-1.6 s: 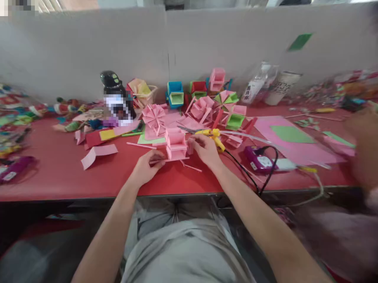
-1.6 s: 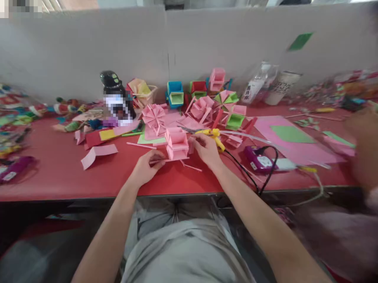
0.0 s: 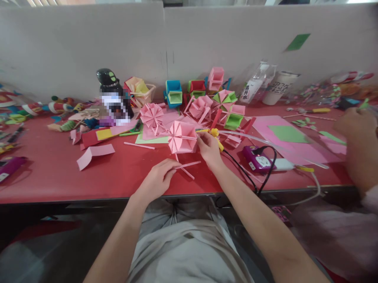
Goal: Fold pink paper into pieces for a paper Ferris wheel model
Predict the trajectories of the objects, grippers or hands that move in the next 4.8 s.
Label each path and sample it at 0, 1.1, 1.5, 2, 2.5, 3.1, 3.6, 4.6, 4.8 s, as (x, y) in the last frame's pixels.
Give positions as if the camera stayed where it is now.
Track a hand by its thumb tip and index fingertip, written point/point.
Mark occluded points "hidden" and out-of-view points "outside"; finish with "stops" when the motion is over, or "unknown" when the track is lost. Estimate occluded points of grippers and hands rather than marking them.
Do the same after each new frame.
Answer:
pink paper wheel on axle: (182, 138) (185, 133) (184, 134) (182, 135) (181, 138) (179, 148) stops
pink paper support frame: (183, 168) (175, 161) (158, 142) (158, 143) (150, 141) (140, 138) (139, 136) (123, 134) (120, 133)
rolled pink paper stick: (184, 165) (133, 166) stops
left hand: (174, 169)/(181, 168) (176, 166)/(175, 166) (162, 154)/(156, 157) (163, 154)/(158, 136) unknown
right hand: (194, 134)/(194, 137) (197, 133)/(196, 135) (197, 134)/(195, 135) (194, 134)/(194, 136) (194, 134)/(194, 138) (189, 141)/(190, 142) (189, 142)/(190, 139) (175, 106)/(176, 117) (176, 111)/(181, 113)

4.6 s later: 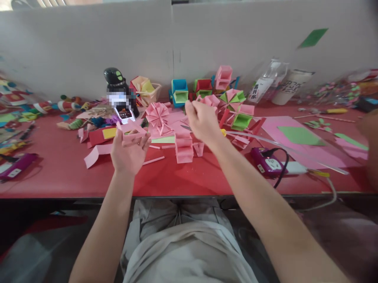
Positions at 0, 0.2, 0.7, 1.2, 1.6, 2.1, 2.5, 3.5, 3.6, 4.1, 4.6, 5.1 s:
pink paper support frame: (131, 134) (128, 134) (133, 130) (133, 130) (141, 147) (167, 175) (166, 168) (182, 163) (181, 162) (183, 166) (184, 165) (183, 163)
yellow hot glue gun: (223, 133) (223, 133) (223, 133) (220, 135) (218, 136) (216, 137) (231, 131) (214, 151) stops
left hand: (119, 128)/(138, 131) (109, 131)/(141, 128) (117, 127)/(151, 121) (113, 128)/(150, 122) (145, 157)/(145, 141) (174, 189)/(166, 159) (174, 181)/(167, 153) (188, 172)/(182, 153) (188, 173)/(181, 154) (191, 174)/(184, 155) (191, 174)/(184, 155) (187, 173)/(179, 154)
right hand: (183, 105)/(183, 117) (182, 110)/(188, 113) (160, 138)/(162, 139) (167, 128)/(166, 126) (190, 139)/(202, 146) (213, 146)/(223, 142) (219, 139)/(219, 139) (203, 157)/(200, 153) stops

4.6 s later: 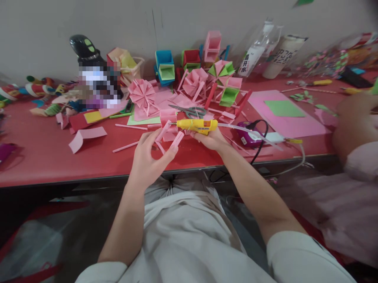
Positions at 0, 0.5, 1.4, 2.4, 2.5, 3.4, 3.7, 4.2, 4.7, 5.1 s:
pink paper support frame: (168, 139) (166, 137) (151, 129) (148, 127) (148, 127) (127, 122) (132, 132) (134, 136) (139, 140) (138, 140)
yellow hot glue gun: (198, 126) (199, 125) (197, 128) (197, 127) (197, 127) (204, 122) (209, 110) (194, 115) (191, 111) (191, 111)
left hand: (175, 147)/(168, 130) (171, 146)/(163, 129) (160, 141)/(152, 115) (158, 138)/(151, 110) (158, 138)/(151, 110) (144, 132)/(119, 108) (143, 141)/(123, 122) (142, 144)/(130, 130) (151, 150)/(137, 134) (148, 149)/(136, 131)
right hand: (189, 134)/(188, 131) (190, 133)/(189, 129) (191, 137)/(190, 137) (191, 138)/(187, 134) (191, 138)/(188, 135) (194, 130)/(195, 126) (203, 118)/(207, 116) (197, 124)/(199, 120) (203, 132)/(210, 120) (198, 139)/(196, 133)

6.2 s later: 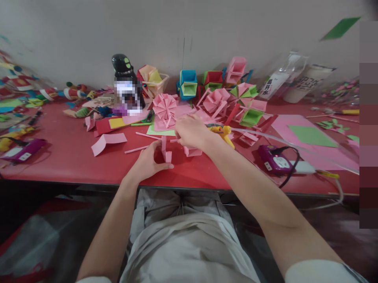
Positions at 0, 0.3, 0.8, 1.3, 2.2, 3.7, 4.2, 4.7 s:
left hand: (173, 165)/(165, 142) (176, 166)/(167, 142) (178, 167)/(170, 145) (179, 168)/(169, 145) (178, 161)/(170, 143) (181, 158)/(170, 146) (180, 158)/(169, 147) (180, 159)/(173, 146)

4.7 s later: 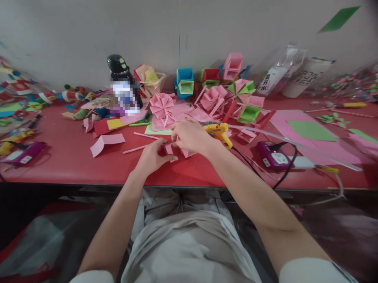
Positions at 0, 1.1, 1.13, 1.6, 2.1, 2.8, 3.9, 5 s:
left hand: (178, 158)/(170, 145) (178, 156)/(171, 143) (178, 156)/(171, 143) (172, 151)/(170, 141) (173, 152)/(170, 146) (173, 152)/(170, 145) (171, 148)/(169, 145) (170, 148)/(170, 145)

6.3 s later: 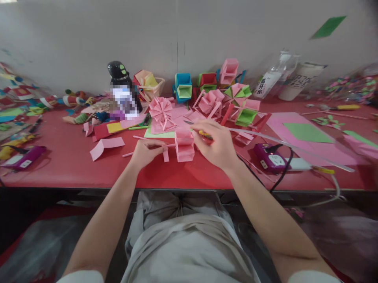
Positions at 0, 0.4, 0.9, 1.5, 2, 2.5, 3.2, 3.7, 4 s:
right hand: (195, 133)/(188, 130) (205, 148)/(203, 135) (201, 146)/(199, 142) (201, 146)/(200, 147) (200, 144)/(202, 150) (200, 142)/(202, 149) (199, 145)/(199, 147) stops

